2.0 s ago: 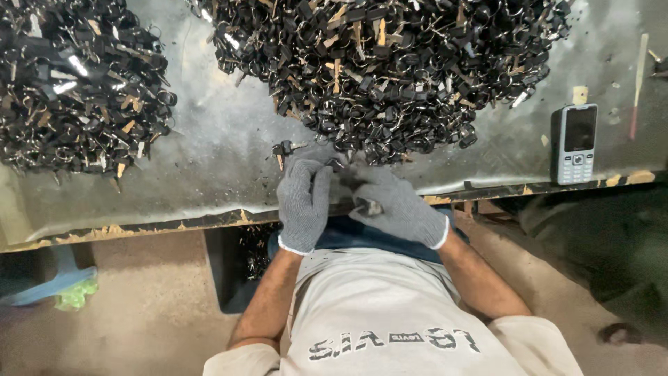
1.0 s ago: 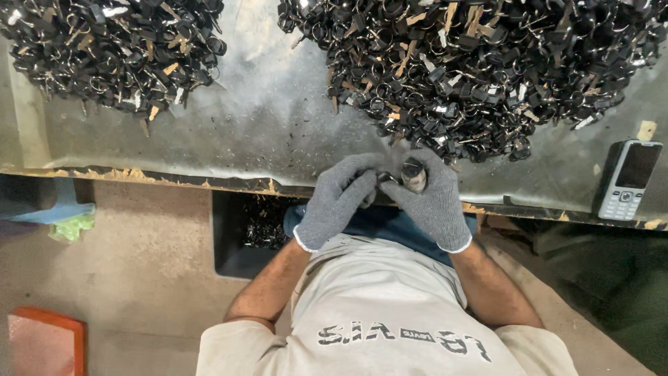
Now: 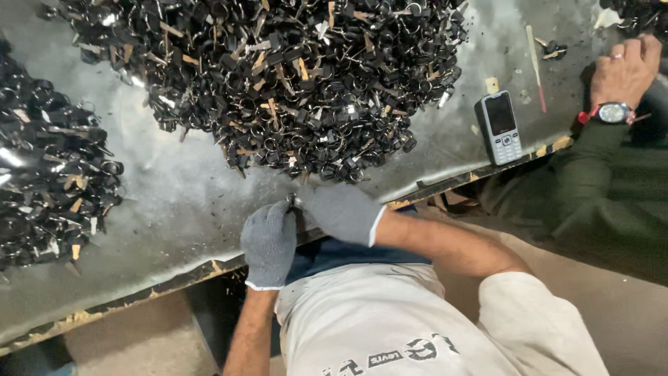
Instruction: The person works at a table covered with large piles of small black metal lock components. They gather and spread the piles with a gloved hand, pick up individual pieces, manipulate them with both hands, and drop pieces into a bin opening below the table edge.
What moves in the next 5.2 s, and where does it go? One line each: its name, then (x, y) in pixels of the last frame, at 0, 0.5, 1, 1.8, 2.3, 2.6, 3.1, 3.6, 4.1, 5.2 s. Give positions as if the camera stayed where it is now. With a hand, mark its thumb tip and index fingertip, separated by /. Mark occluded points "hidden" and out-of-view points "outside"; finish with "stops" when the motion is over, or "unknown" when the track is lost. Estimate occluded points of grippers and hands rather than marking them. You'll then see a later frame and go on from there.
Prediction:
black-headed keys on ring: (291, 201) (306, 202) (306, 196) (285, 201) (288, 199) (292, 201) (301, 202) (289, 202) (277, 199) (287, 208)
left hand: (290, 214)/(286, 201) (295, 212)/(298, 196) (297, 205)/(297, 189) (278, 214)/(274, 204) (286, 212)/(286, 200) (289, 212)/(286, 201) (297, 211)/(291, 204) (284, 213)/(269, 196) (273, 215)/(252, 196) (276, 224)/(269, 222)

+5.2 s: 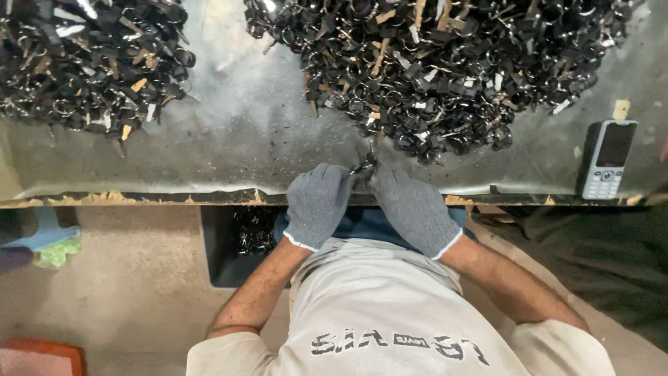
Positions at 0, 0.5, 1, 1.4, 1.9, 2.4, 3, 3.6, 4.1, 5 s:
small metal hand tool: (372, 178) (363, 175) (364, 171) (349, 201) (367, 177) (354, 170) (365, 177) (359, 170) stops
black-headed keys on ring: (365, 167) (355, 167) (348, 167) (352, 174) (361, 164) (354, 154) (354, 156) (351, 158) (353, 160) (346, 160)
left hand: (351, 180)/(345, 177) (347, 186)/(342, 187) (350, 197)/(341, 194) (350, 174)/(349, 159) (349, 177)/(346, 159) (342, 173)/(341, 163) (345, 175)/(339, 162) (343, 183)/(345, 167) (343, 182)/(345, 168) (339, 181)/(337, 155)
right hand: (378, 192)/(386, 177) (369, 183)/(373, 149) (361, 188)/(370, 155) (357, 210)/(365, 197) (371, 188)/(380, 154) (360, 175)/(373, 170) (365, 190)/(373, 168) (362, 178)/(361, 146) (366, 172)/(367, 141) (357, 181)/(359, 150)

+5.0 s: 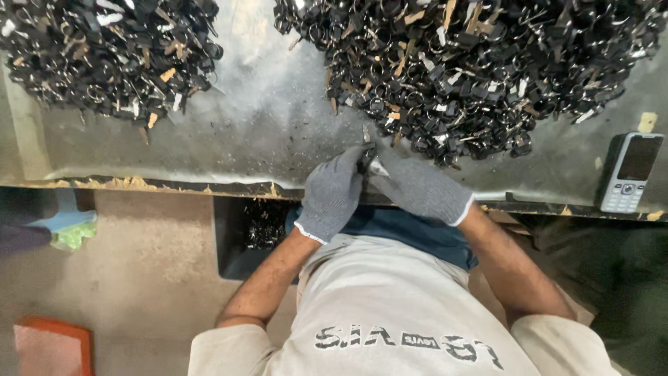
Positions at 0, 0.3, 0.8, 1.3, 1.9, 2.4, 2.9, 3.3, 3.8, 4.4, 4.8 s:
small metal hand tool: (377, 167) (380, 175) (378, 171) (376, 165) (372, 199) (389, 176) (375, 164) (374, 169) (388, 159) (379, 157) (372, 155)
black-headed keys on ring: (366, 157) (374, 167) (378, 157) (371, 158) (377, 169) (363, 153) (365, 146) (222, 96) hidden hidden hidden
black-headed brass keys on ring: (335, 93) (335, 93) (335, 93) (335, 93) (335, 93) (335, 93) (335, 93) (335, 93) (376, 155) (370, 154) (367, 153)
left hand: (358, 177)/(358, 152) (362, 177)/(358, 171) (358, 180)/(369, 153) (360, 178)/(361, 167) (370, 169)/(386, 147) (354, 170)/(349, 137) (353, 168)/(353, 153) (289, 119)/(267, 106) (367, 168)/(369, 155) (357, 173)/(361, 155) (356, 173)/(356, 150)
right hand: (377, 178)/(380, 148) (383, 189)/(393, 179) (384, 181)/(387, 172) (378, 180)/(380, 155) (374, 211)/(378, 193) (385, 184)/(399, 140) (373, 173)/(381, 143) (373, 178)/(383, 158) (389, 181)/(398, 171) (385, 174)/(390, 163) (379, 170)/(386, 156)

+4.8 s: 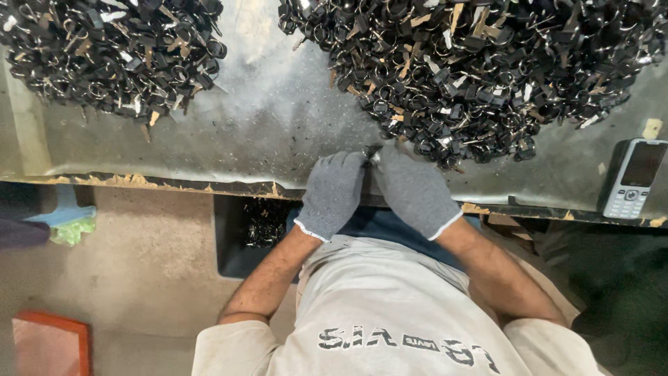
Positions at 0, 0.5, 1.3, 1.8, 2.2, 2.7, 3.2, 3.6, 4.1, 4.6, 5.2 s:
small metal hand tool: (376, 158) (384, 157) (377, 171) (384, 194) (397, 180) (375, 165) (381, 168) (379, 161) (383, 165) (387, 170) (381, 172)
black-headed brass keys on ring: (369, 155) (371, 156) (370, 160) (362, 165) (375, 159) (370, 156) (370, 156) (371, 156) (386, 153) (383, 156) (375, 165)
left hand: (359, 176)/(360, 152) (360, 177)/(361, 158) (364, 184)/(357, 184) (355, 187)/(358, 159) (361, 171)/(359, 151) (357, 170)/(361, 155) (358, 177)/(361, 161) (361, 178)/(365, 166) (371, 179)/(381, 155) (375, 181)/(382, 160) (364, 179)/(361, 177)
right hand: (383, 173)/(389, 159) (377, 173)/(388, 156) (379, 185)/(386, 161) (385, 208)/(391, 179) (394, 192)/(404, 154) (376, 172)/(392, 163) (383, 179)/(391, 164) (383, 178)/(388, 160) (401, 184)/(405, 175) (391, 186)/(398, 173) (390, 184)/(396, 176)

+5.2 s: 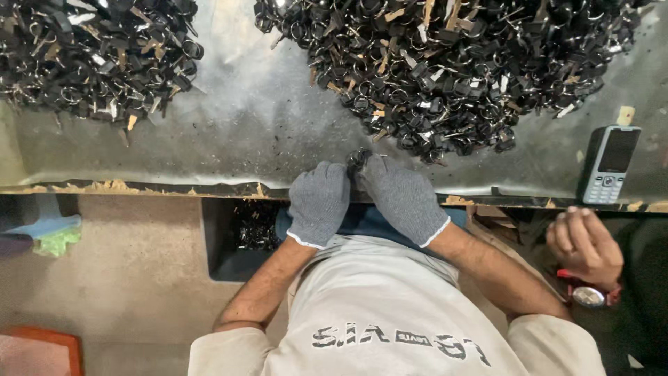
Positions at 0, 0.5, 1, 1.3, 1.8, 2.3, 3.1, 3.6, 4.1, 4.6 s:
small metal hand tool: (362, 168) (358, 169) (357, 166) (356, 163) (357, 169) (363, 180) (355, 159) (357, 157) (360, 154) (362, 152)
black-headed brass keys on ring: (358, 161) (350, 165) (348, 155) (349, 159) (354, 160) (172, 95) stops
black-headed keys on ring: hidden hidden hidden hidden hidden (315, 91) (352, 142) stops
left hand: (346, 175)/(342, 173) (337, 175)/(336, 156) (340, 177)/(343, 156) (342, 179)/(341, 162) (328, 173)/(329, 156) (322, 96)/(312, 90) (341, 160)/(341, 147) (342, 164)/(343, 151) (339, 162)/(339, 149) (340, 166)/(340, 144)
right hand: (372, 180)/(378, 171) (370, 182)/(376, 175) (360, 178)/(368, 172) (353, 174)/(357, 150) (361, 180)/(368, 158) (363, 192)/(374, 169) (360, 165)/(369, 144) (360, 162)/(369, 152) (357, 167)/(363, 147) (364, 166)/(374, 157)

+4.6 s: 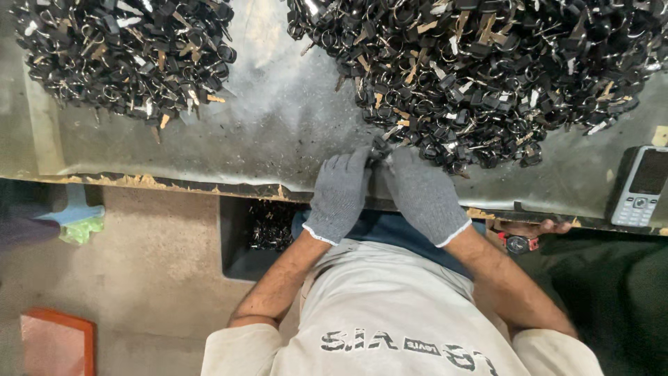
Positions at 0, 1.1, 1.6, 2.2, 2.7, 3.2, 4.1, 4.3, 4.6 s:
small metal hand tool: (387, 160) hidden (387, 179) (388, 170) hidden hidden hidden hidden (406, 178)
black-headed keys on ring: (379, 149) (376, 167) (364, 160) (380, 158) (394, 157) (389, 159) (400, 162) (404, 171) (403, 171)
left hand: (365, 173)/(366, 152) (367, 186)/(360, 184) (362, 185)/(352, 184) (371, 173)/(367, 161) (381, 174)/(381, 167) (381, 177)/(383, 163) (386, 182)/(384, 179) (386, 189)/(380, 188) (392, 192)/(384, 193)
right hand: (389, 174)/(399, 166) (378, 187)/(388, 179) (382, 191)/(390, 165) (389, 185)/(401, 166) (409, 177)/(415, 162) (409, 181)/(414, 170) (416, 189)/(420, 175) (417, 198)/(419, 187) (409, 192)/(411, 181)

